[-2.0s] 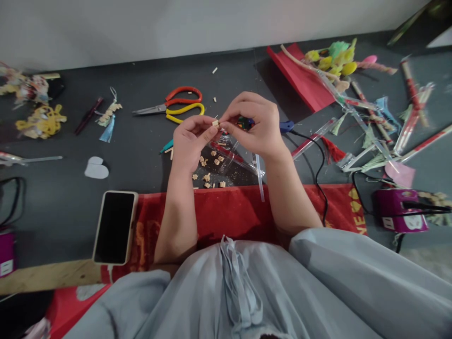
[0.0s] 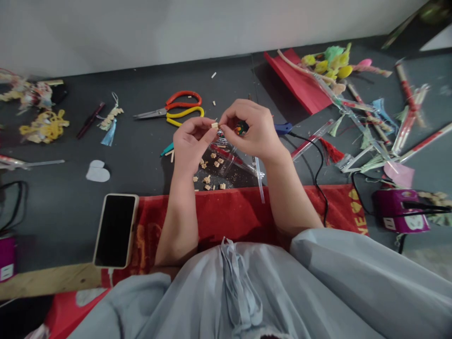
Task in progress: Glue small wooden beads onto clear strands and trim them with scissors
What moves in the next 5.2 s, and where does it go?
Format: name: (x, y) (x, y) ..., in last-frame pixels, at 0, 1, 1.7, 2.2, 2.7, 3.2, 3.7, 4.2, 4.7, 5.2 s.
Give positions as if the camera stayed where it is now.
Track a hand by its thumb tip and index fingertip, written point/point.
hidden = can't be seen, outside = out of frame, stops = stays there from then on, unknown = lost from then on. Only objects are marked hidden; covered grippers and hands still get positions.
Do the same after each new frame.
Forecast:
small wooden bead piece: (215, 125) (214, 126) (213, 129) (212, 130) (215, 129) (216, 131) stops
left hand: (217, 129)/(213, 124) (217, 128)/(213, 123) (215, 129)/(212, 126) (213, 129)/(212, 123) (216, 135)/(212, 125) (218, 133)/(216, 125) (219, 132)/(215, 126) (225, 137)/(219, 131) (219, 132)/(214, 127) (218, 132)/(216, 125)
right hand: (219, 130)/(223, 131) (232, 122)/(233, 128) (228, 129)/(228, 133) (221, 133)/(218, 130) (220, 132)/(220, 131) (222, 133)/(219, 133) (221, 131)/(220, 132) (230, 130)/(225, 134) (236, 116)/(236, 127) (229, 134)/(224, 133)

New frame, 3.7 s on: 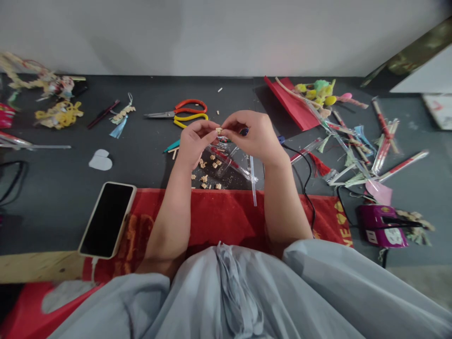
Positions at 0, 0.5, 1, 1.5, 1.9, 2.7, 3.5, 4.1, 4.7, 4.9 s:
small wooden bead piece: (219, 130) (222, 134) (219, 132) (220, 132) (221, 133) (222, 134) (209, 166) (203, 165) stops
left hand: (221, 133)/(218, 128) (226, 137)/(220, 133) (221, 133)/(217, 129) (220, 133)/(218, 128) (222, 135)/(220, 127) (206, 125)/(203, 136) (169, 118)/(172, 128) (173, 123)/(171, 129) (172, 120)/(171, 128) (172, 125)/(170, 128)
right hand: (223, 132)/(222, 133) (231, 133)/(226, 137) (237, 121)/(236, 131) (229, 137)/(225, 136) (222, 138)/(219, 136) (223, 139)/(222, 137) (213, 166)/(206, 166) (226, 149)/(222, 151) (227, 151)/(225, 153) (211, 165)/(207, 166)

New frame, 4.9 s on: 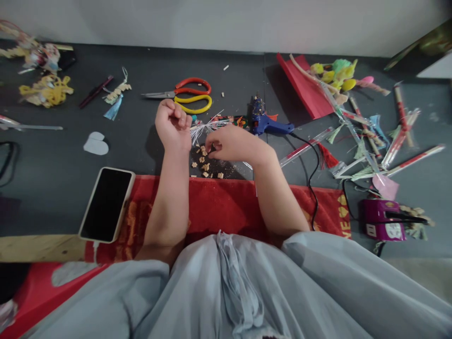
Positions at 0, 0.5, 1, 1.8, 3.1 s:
left hand: (172, 106)/(169, 110) (173, 101)/(168, 109) (173, 106)/(168, 110) (184, 107)/(178, 108) (218, 99)/(220, 104)
right hand: (214, 152)/(209, 154) (208, 154)/(204, 157) (220, 150)/(213, 154) (267, 121)/(267, 135) (331, 128)/(328, 143)

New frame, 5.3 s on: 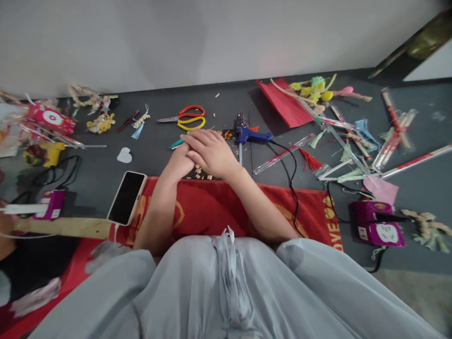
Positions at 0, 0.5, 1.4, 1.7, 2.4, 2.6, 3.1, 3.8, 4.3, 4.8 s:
left hand: (198, 144)/(203, 140) (206, 142)/(208, 125) (223, 150)/(225, 135) (196, 134)/(196, 130) (219, 158)/(229, 151) (198, 137)/(199, 133) (199, 136)/(202, 135) (177, 131)/(175, 134) (202, 144)/(204, 134) (230, 150)/(230, 152)
right hand: (187, 153)/(181, 138) (205, 142)/(203, 129) (212, 142)/(210, 132) (212, 145)/(202, 130) (203, 157)/(200, 148) (201, 154)/(197, 148) (200, 157)/(196, 152) (200, 156)/(195, 152) (218, 145)/(214, 131) (215, 144)/(214, 140)

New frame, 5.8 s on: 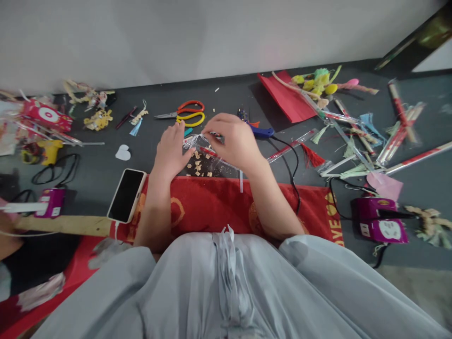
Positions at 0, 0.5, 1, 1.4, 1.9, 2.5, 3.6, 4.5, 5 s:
left hand: (195, 149)/(186, 122) (209, 160)/(212, 139) (201, 154)/(207, 136) (197, 148)/(193, 123) (205, 157)/(201, 121) (202, 155)/(194, 118) (165, 120)/(199, 119) (220, 161)/(223, 141) (216, 166)/(226, 151)
right hand: (208, 132)/(200, 135) (207, 135)/(202, 126) (186, 149)/(176, 133) (198, 136)/(201, 147) (195, 144)/(195, 151) (196, 151)/(197, 160) (209, 133)/(203, 135) (204, 141)/(200, 147) (232, 126)/(225, 130)

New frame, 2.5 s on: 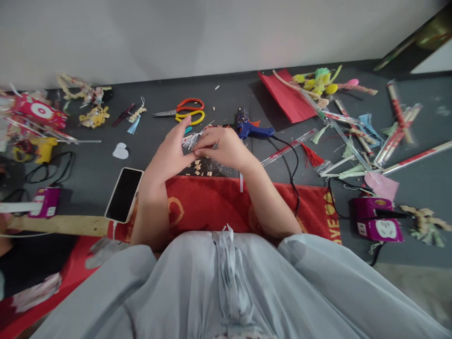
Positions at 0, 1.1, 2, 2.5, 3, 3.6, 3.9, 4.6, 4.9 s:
left hand: (202, 154)/(194, 116) (164, 119)/(200, 118) (221, 161)/(223, 140) (216, 166)/(226, 151) (198, 150)/(195, 129) (207, 139)/(207, 132) (214, 136)/(214, 131) (200, 131)/(203, 130) (198, 132)/(200, 131)
right hand: (196, 150)/(197, 159) (209, 133)/(203, 134) (205, 141)/(201, 146) (232, 125)/(225, 129) (252, 113)/(251, 117) (228, 125)/(227, 129) (217, 133)/(217, 135) (225, 142)/(222, 142) (231, 137)/(226, 130)

